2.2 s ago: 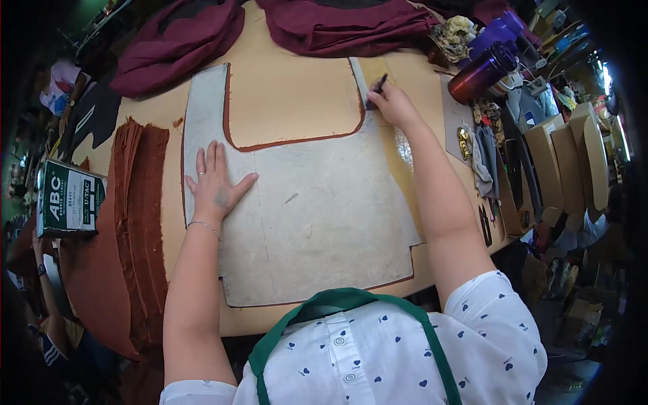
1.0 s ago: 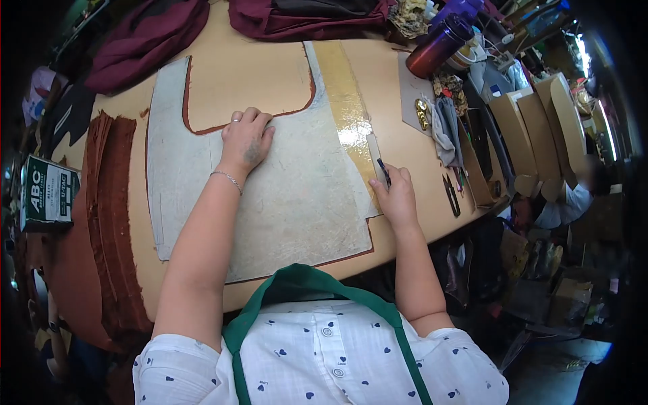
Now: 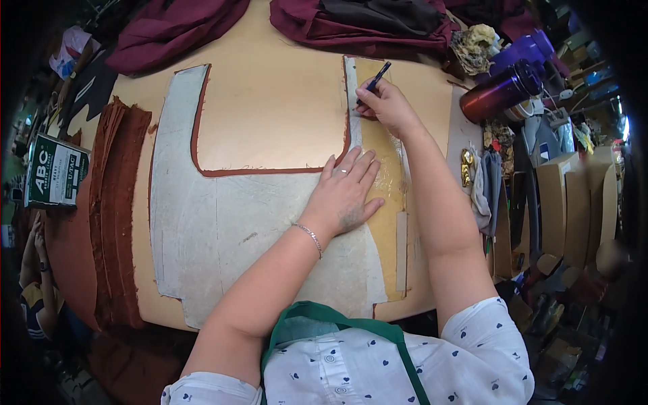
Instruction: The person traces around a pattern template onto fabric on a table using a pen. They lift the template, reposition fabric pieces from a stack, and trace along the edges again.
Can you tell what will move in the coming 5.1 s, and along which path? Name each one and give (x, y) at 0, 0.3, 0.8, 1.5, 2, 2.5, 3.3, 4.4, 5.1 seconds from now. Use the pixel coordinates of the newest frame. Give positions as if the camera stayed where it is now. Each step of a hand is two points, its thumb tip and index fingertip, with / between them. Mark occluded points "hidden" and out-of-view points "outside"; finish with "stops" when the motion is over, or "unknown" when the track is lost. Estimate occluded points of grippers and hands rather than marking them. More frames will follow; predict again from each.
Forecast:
dark pen: (375, 81) (372, 75) (376, 40) (418, 61) (417, 61) (366, 39) (370, 42) (407, 246) (410, 244)
grey and yellow pattern template: (268, 223) (268, 223) (268, 223) (268, 223) (268, 223) (268, 223) (268, 223) (262, 242) (265, 242)
rust-brown U-shaped fabric piece: (268, 172) (268, 172) (268, 172) (268, 172) (268, 172) (268, 172) (268, 172) (268, 172) (258, 185)
left hand: (380, 198)/(375, 162) (378, 197)/(373, 162) (378, 111)/(366, 82) (357, 91)/(342, 73) (358, 96)/(354, 73) (360, 96)/(352, 74) (360, 97)/(351, 75) (167, 276)/(152, 268) (172, 280)/(153, 271)
right hand: (357, 89)/(358, 95) (353, 82)/(356, 85) (361, 37)/(364, 44) (412, 55)/(405, 62) (409, 56)/(400, 63) (352, 40)/(356, 40) (360, 44)/(367, 46) (401, 258)/(411, 250) (393, 262)/(410, 252)

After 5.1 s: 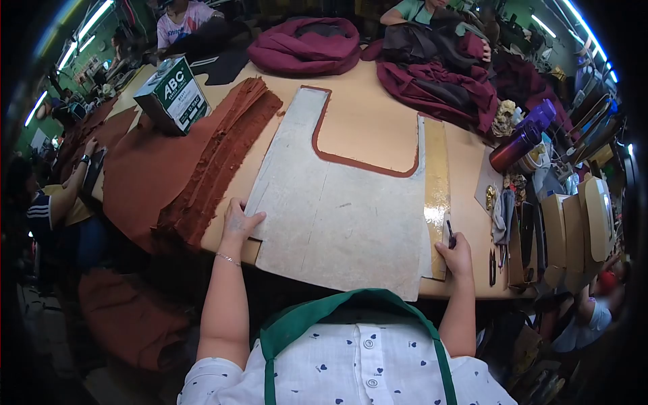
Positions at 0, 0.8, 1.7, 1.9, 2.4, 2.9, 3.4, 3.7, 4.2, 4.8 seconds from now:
dark pen: (450, 233) (483, 249) (446, 228) (438, 225) (439, 225) (433, 226) (427, 226) (419, 225) (411, 225) (410, 226)
grey and yellow pattern template: (349, 213) (384, 229) (382, 219) (378, 222) (380, 225) (368, 224) (370, 226) (376, 224) (396, 228) (395, 226)
rust-brown U-shaped fabric piece: (362, 167) (284, 184) (102, 282) (94, 311) (108, 306) stops
rust-brown U-shaped fabric piece: (152, 177) (152, 177) (152, 177) (152, 177) (152, 177) (155, 169) (150, 159) stops
left hand: (262, 216)/(245, 205) (269, 214)/(253, 202) (95, 283)/(99, 282) (89, 329)/(92, 332) (75, 308)/(73, 311) (167, 205)/(165, 202) (159, 196)/(146, 207) (155, 194)/(152, 202) (162, 189)/(152, 197) (158, 185)/(155, 190)
right hand: (437, 245)/(449, 242) (472, 257)/(479, 253) (443, 232)/(449, 233) (435, 230)/(441, 230) (435, 230)/(441, 231) (431, 232)/(435, 234) (425, 232)/(429, 232) (420, 231)/(425, 230) (412, 232)/(419, 231) (411, 233)/(417, 229)

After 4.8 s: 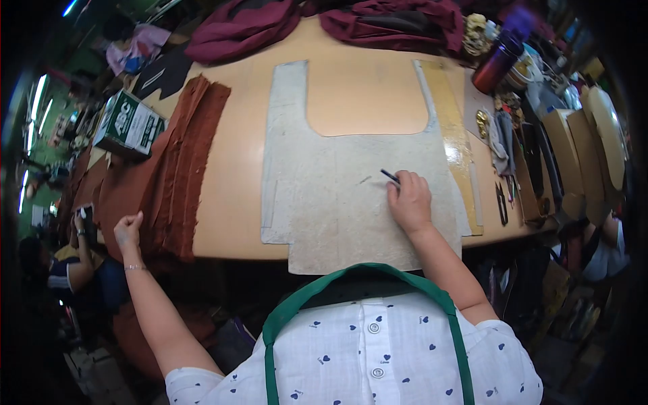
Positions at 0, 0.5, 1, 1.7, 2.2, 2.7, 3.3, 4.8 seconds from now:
dark pen: (390, 177) (372, 171) (131, 188) hidden hidden (440, 223) hidden (406, 172)
grey and yellow pattern template: (362, 184) (335, 186) (430, 151) stops
rust-brown U-shaped fabric piece: (127, 192) (138, 190) (128, 205) (137, 188) (314, 188) (329, 189) (340, 239) (337, 186)
left hand: (138, 214)/(138, 219) (123, 206)/(121, 210) (130, 217)/(128, 216) (117, 187)/(104, 189) (116, 191)/(109, 189) (232, 185)/(212, 174) (189, 218)/(201, 206) (218, 132)/(219, 140)
right hand: (393, 184)/(399, 179) (364, 178)/(370, 175) (128, 199)/(135, 204) (123, 147)/(121, 140) (473, 205)/(462, 192) (422, 233)/(424, 219) (528, 217)/(511, 199) (413, 184)/(417, 179)

